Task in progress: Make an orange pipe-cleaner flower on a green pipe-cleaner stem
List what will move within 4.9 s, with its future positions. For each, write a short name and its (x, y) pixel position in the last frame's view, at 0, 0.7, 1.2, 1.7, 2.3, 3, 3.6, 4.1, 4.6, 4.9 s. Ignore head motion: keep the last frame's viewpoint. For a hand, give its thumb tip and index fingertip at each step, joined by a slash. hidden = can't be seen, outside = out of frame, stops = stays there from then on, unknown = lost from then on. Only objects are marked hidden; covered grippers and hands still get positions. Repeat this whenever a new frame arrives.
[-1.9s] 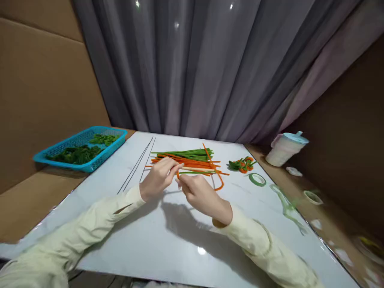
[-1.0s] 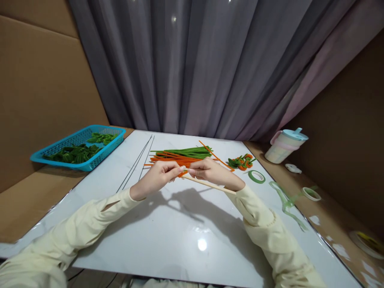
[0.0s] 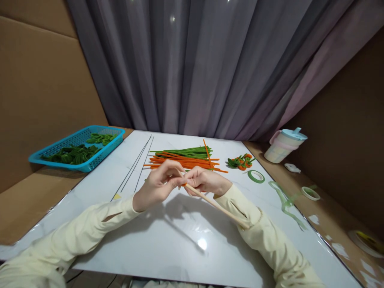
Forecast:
orange pipe cleaner: (211, 164) (210, 168) (232, 184) (238, 178) (211, 165) (217, 176) (206, 166) (209, 169) (212, 197) (215, 197)
wooden stick: (215, 205) (211, 209) (205, 200) (201, 193) (221, 219) (220, 200) (215, 174) (214, 185) (210, 178) (212, 175)
left hand: (185, 179)/(182, 173) (181, 199)/(180, 204) (185, 172)/(170, 187) (185, 178)/(172, 189) (185, 189)/(186, 199) (180, 172)/(172, 193) (181, 188)/(174, 191) (174, 182)/(188, 175) (178, 179)/(188, 175) (178, 173)/(188, 169)
right hand: (185, 184)/(188, 192) (188, 197)/(183, 207) (187, 184)/(186, 191) (194, 185)/(190, 193) (187, 191)/(187, 201) (182, 184)/(194, 192) (188, 182)/(189, 193) (184, 182)/(190, 200) (184, 176)/(183, 190) (185, 175)/(185, 192)

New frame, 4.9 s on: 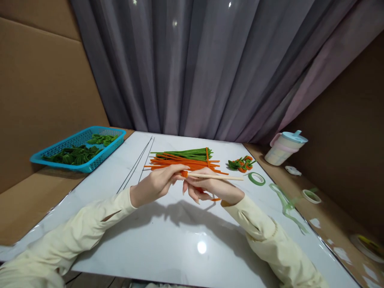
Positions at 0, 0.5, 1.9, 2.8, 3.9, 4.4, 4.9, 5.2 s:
orange pipe cleaner: (215, 199) (213, 200) (227, 193) (216, 167) (216, 195) (216, 196) (211, 171) (226, 188)
wooden stick: (212, 177) (210, 179) (196, 172) (213, 199) (202, 161) (201, 160) (200, 155) (199, 162)
left hand: (178, 174)/(189, 170) (174, 178)/(184, 181) (170, 175)/(184, 176) (177, 184)/(193, 182) (182, 165)/(179, 167) (181, 165)/(178, 168) (179, 168)/(176, 170) (178, 164)/(180, 166)
right hand: (185, 177)/(185, 193) (183, 182)/(184, 198) (195, 190)/(188, 192) (189, 184)/(197, 195) unknown

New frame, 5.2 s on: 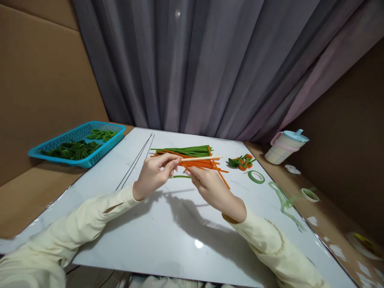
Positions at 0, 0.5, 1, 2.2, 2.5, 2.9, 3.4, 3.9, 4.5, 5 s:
orange pipe cleaner: (227, 185) (240, 172) (222, 164) (224, 166) (242, 180) (236, 173) (227, 174) (229, 173) (254, 193) (249, 190)
wooden stick: (200, 158) (188, 174) (214, 198) (215, 198) (218, 203) (223, 211) (213, 227) (214, 212) stops
left hand: (179, 160)/(181, 162) (182, 173)/(187, 175) (181, 183)/(192, 191) (191, 194)/(195, 190) (192, 182)/(182, 199) (191, 192)/(185, 200) (192, 210)/(181, 208) (192, 207)/(186, 198) (191, 188)/(190, 199) (187, 189)/(188, 198)
right hand: (190, 173)/(188, 180) (206, 181)/(194, 181) (196, 182)/(199, 190) (195, 192)/(202, 204) (194, 189)/(200, 203) (196, 193)/(200, 203) (193, 209)/(191, 219) (194, 204)/(196, 214) (203, 195)/(194, 205) (193, 195)/(193, 206)

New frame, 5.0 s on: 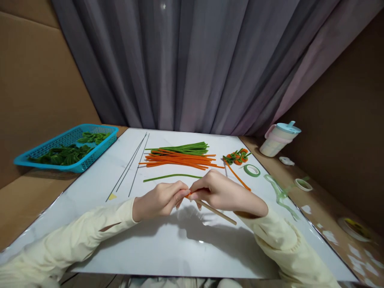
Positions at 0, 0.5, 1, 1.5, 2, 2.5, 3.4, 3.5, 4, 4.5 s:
orange pipe cleaner: (246, 186) (230, 174) (226, 167) (221, 168) (218, 172) (212, 189) (185, 180) (185, 179) (253, 211) (242, 214)
wooden stick: (214, 210) (213, 205) (220, 207) (220, 209) (216, 206) (194, 165) (208, 196) (207, 192) (209, 188) (200, 186)
left hand: (184, 190)/(186, 199) (192, 182)/(185, 195) (190, 181)/(185, 192) (183, 192)/(194, 185) (178, 193)/(198, 195) (170, 168)/(177, 167) (182, 175)/(182, 187) (183, 173)/(182, 182) (190, 178)/(193, 183) (183, 178)/(186, 184)
right hand: (191, 196)/(192, 206) (189, 191)/(194, 198) (191, 187)/(197, 192) (192, 194)/(193, 199) (190, 194)/(188, 201) (175, 185)/(177, 198) (197, 177)/(195, 184) (191, 176)/(195, 184) (188, 187)/(190, 198) (184, 195)/(183, 205)

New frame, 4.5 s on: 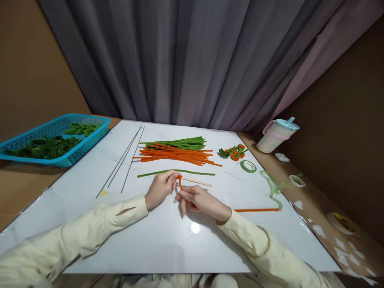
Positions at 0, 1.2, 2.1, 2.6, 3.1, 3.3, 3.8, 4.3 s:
orange pipe cleaner: (238, 210) (253, 190) (263, 194) (231, 222) (195, 197) (259, 192) (231, 181) (236, 186)
wooden stick: (196, 182) (205, 196) (195, 180) (200, 189) (194, 192) (198, 200) (209, 206) (203, 165)
left hand: (178, 174)/(181, 179) (184, 181)/(188, 183) (180, 176)/(180, 179) (179, 179)/(185, 182) (174, 184)/(184, 188) (176, 184)/(184, 191) (187, 179)/(186, 189) (178, 166)/(183, 165)
right hand: (179, 191)/(178, 202) (189, 187)/(196, 194) (210, 193)/(216, 199) (186, 221)/(190, 228) (203, 203)/(208, 215) (210, 183)/(210, 189) (208, 186)/(203, 189) (197, 197)/(191, 195)

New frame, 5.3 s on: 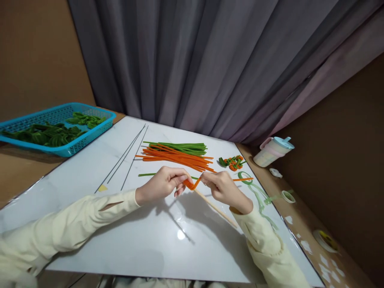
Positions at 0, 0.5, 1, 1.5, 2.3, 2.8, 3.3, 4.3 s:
orange pipe cleaner: (235, 180) (219, 199) (239, 186) (187, 178) (247, 191) (189, 197) (188, 202) (231, 198)
wooden stick: (212, 206) (204, 182) (194, 181) (210, 197) (204, 208) (200, 216) (196, 222) (203, 226)
left hand: (191, 176)/(191, 186) (179, 166)/(186, 173) (170, 175)/(187, 178) (187, 170)/(185, 180) (174, 185)/(187, 187) (183, 184)/(186, 198) (186, 186)/(189, 201) (193, 213)/(185, 214)
right hand: (212, 187)/(205, 187) (190, 199)/(187, 203) (211, 193)/(204, 196) (201, 188)/(196, 195) (203, 195)/(196, 199) (197, 199)/(198, 211) (191, 205)/(191, 216) (191, 214)/(192, 222)

